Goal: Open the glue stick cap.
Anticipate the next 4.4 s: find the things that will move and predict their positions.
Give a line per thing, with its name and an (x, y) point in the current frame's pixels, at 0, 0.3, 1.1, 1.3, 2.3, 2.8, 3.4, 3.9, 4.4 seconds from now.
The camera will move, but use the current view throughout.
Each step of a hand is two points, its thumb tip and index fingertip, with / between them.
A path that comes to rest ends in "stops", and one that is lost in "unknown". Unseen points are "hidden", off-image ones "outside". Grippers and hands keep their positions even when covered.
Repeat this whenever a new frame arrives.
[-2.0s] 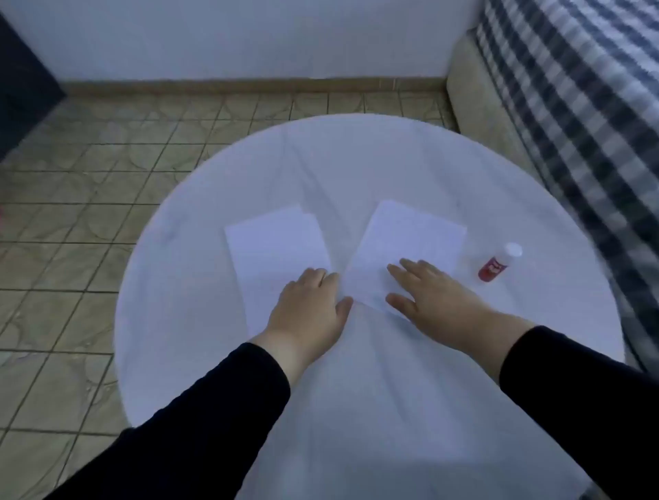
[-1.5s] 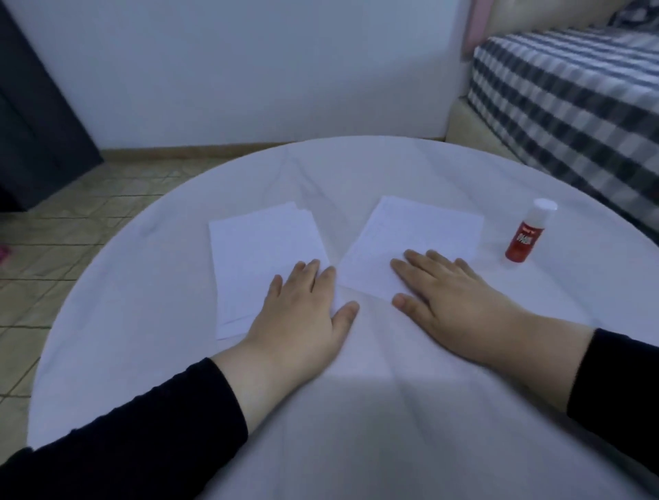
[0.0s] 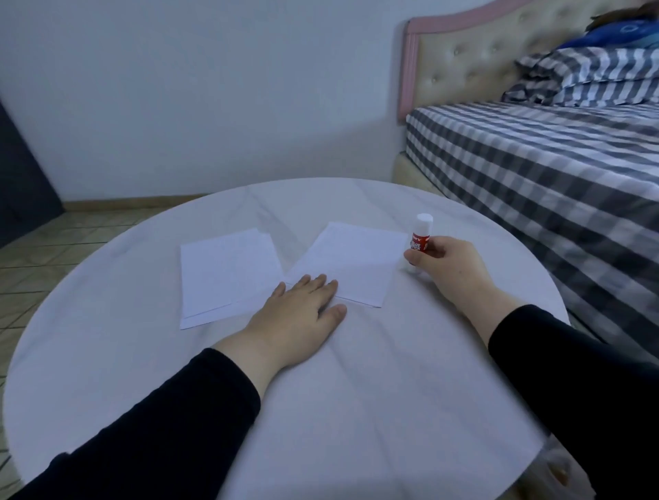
red glue stick: (420, 241) (384, 283) (359, 300) (355, 305) (350, 299) (349, 313) (351, 312) (348, 316) (361, 300)
white glue stick cap: (423, 224) (364, 272) (325, 303) (320, 307) (315, 302) (313, 317) (313, 317) (312, 322) (266, 310)
left hand: (341, 303)/(337, 277) (326, 271)/(331, 258) (335, 309)/(339, 287) (330, 311)/(334, 299) (323, 295)/(327, 296) (325, 317)/(331, 315) (326, 320)/(328, 294) (325, 320)/(328, 316) (281, 303)/(288, 300)
right hand: (409, 252)/(410, 254) (376, 292)/(375, 281) (362, 310)/(359, 289) (361, 313)/(356, 290) (359, 302)/(360, 278) (355, 318)/(353, 297) (355, 319)/(351, 299) (357, 322)/(354, 304) (374, 304)/(373, 288)

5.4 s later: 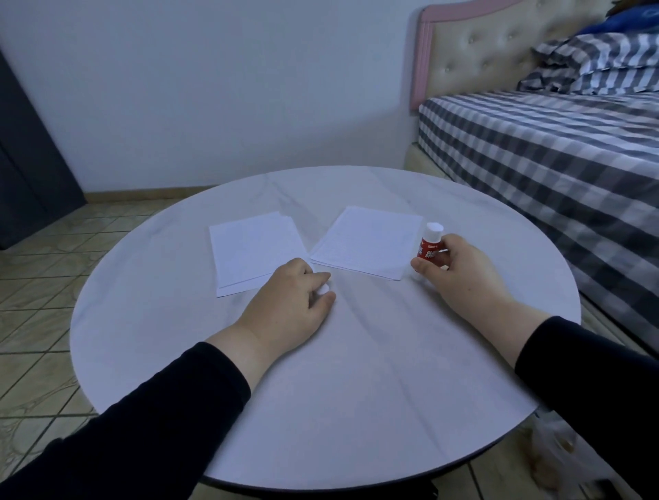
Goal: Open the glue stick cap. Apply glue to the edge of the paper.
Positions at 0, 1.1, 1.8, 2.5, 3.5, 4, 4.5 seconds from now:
red glue stick: (429, 248) (394, 259) (356, 272) (349, 272) (341, 274) (339, 277) (334, 253)
white glue stick cap: (322, 286) (237, 273) (215, 277) (193, 281) stops
left hand: (331, 288)/(332, 276) (249, 271)/(250, 254) (206, 276)/(188, 251) (356, 273)/(352, 253) (337, 279)/(330, 259) (333, 281)/(329, 268) (324, 256)/(320, 246)
right hand: (415, 258)/(425, 252) (380, 279)/(394, 263) (344, 297)/(355, 276) (343, 283)/(347, 278) (353, 290)/(353, 269) (366, 275)/(361, 274) (356, 265)/(357, 242)

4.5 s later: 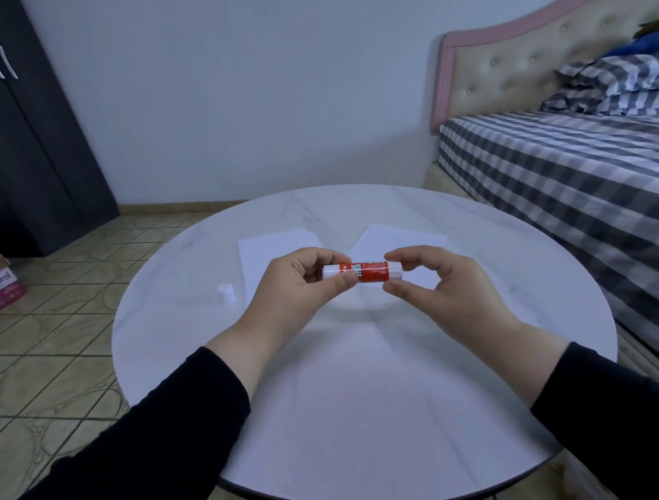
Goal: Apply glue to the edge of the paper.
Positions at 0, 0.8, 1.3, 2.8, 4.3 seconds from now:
red glue stick: (364, 271) (352, 252) (353, 248) (319, 227) (301, 210)
left hand: (354, 274)/(350, 264) (350, 255)/(345, 241) (355, 235)/(327, 210) (334, 214)/(319, 183) (304, 200)/(288, 183)
right hand: (385, 283)/(386, 261) (371, 272)/(366, 265) (360, 279)/(372, 274) (325, 266)/(314, 269) (295, 249)/(311, 235)

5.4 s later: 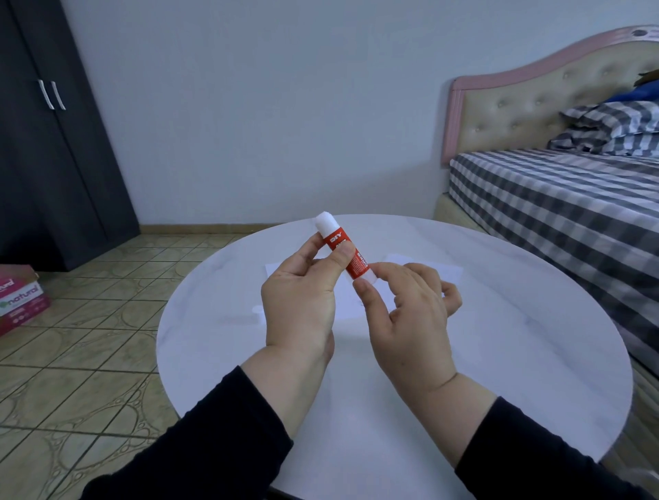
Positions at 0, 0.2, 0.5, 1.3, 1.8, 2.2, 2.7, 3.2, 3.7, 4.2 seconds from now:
red glue stick: (346, 249) (348, 251) (352, 247) (349, 246) (353, 248) (347, 252) (379, 266) (468, 294) (482, 299) (483, 300)
left hand: (351, 240)/(337, 230) (353, 241)/(341, 231) (358, 241)/(346, 229) (351, 243)/(339, 229) (357, 245)/(347, 230) (352, 248)/(341, 234) (376, 264)/(374, 240) (429, 351)/(418, 321) (430, 353)/(417, 323) (426, 339)/(414, 329)
right hand: (364, 275)/(364, 273) (351, 285)/(364, 272) (366, 275)/(377, 273) (369, 271)/(375, 269) (364, 280)/(377, 280) (356, 282)/(372, 261) (378, 284)/(380, 278) (463, 309)/(467, 299) (476, 313)/(485, 309) (473, 318)/(482, 311)

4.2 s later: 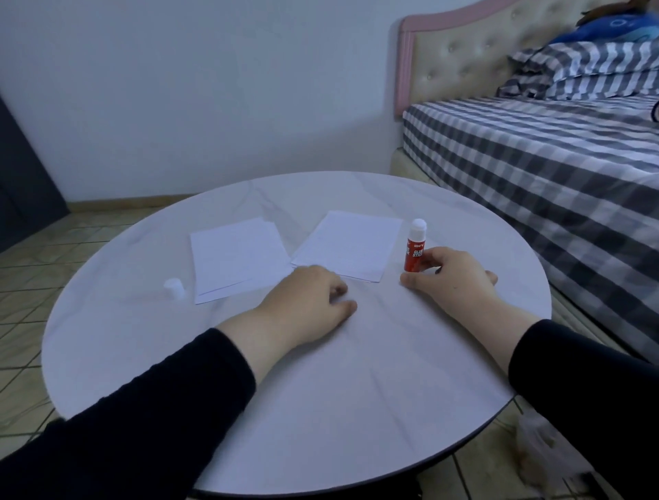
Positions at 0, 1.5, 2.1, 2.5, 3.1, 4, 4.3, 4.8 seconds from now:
red glue stick: (415, 250) (409, 241) (388, 252) (393, 248) (373, 249) (361, 251) stops
white lined paper sheet: (350, 245) (335, 315) (314, 319) (311, 310) (303, 314) stops
left hand: (354, 297)/(345, 287) (327, 316)/(333, 311) (326, 311)/(324, 315) (354, 321)/(359, 290) (340, 330)/(350, 297) stops
right hand: (405, 270)/(415, 262) (406, 264)/(404, 257) (395, 255)/(396, 249) (394, 255)/(394, 242) (373, 241)/(378, 213) (362, 246)/(360, 217) stops

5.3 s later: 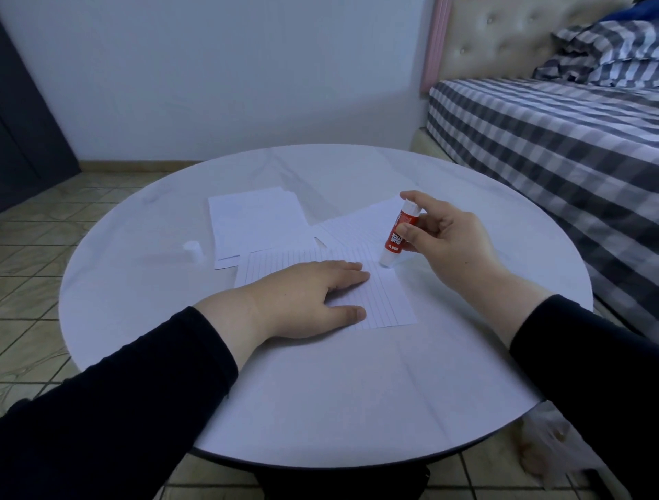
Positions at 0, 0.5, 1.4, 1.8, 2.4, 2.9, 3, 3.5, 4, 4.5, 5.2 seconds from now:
red glue stick: (399, 234) (403, 249) (406, 264) (410, 267) (445, 249) (415, 252) (425, 249) (427, 249) (431, 240) (417, 246) (410, 256)
white lined paper sheet: (322, 289) (322, 288) (321, 288) (322, 288) (332, 298) (331, 299) (331, 300) (330, 301) (334, 301) stops
left hand: (364, 309)/(371, 269) (363, 310)/(371, 271) (364, 309)/(372, 271) (365, 309)/(373, 271) (348, 292)/(374, 269) (350, 318)/(377, 283) (351, 319)/(377, 284) (353, 318)/(377, 284) (356, 314)/(375, 279) stops
right hand: (401, 228)/(398, 195) (405, 245)/(395, 209) (409, 256)/(396, 222) (412, 260)/(403, 221) (440, 249)/(452, 207) (412, 262)/(408, 246) (421, 254)/(419, 243) (424, 252)/(432, 203) (426, 238)/(436, 190) (415, 248)/(421, 201) (408, 257)/(408, 212)

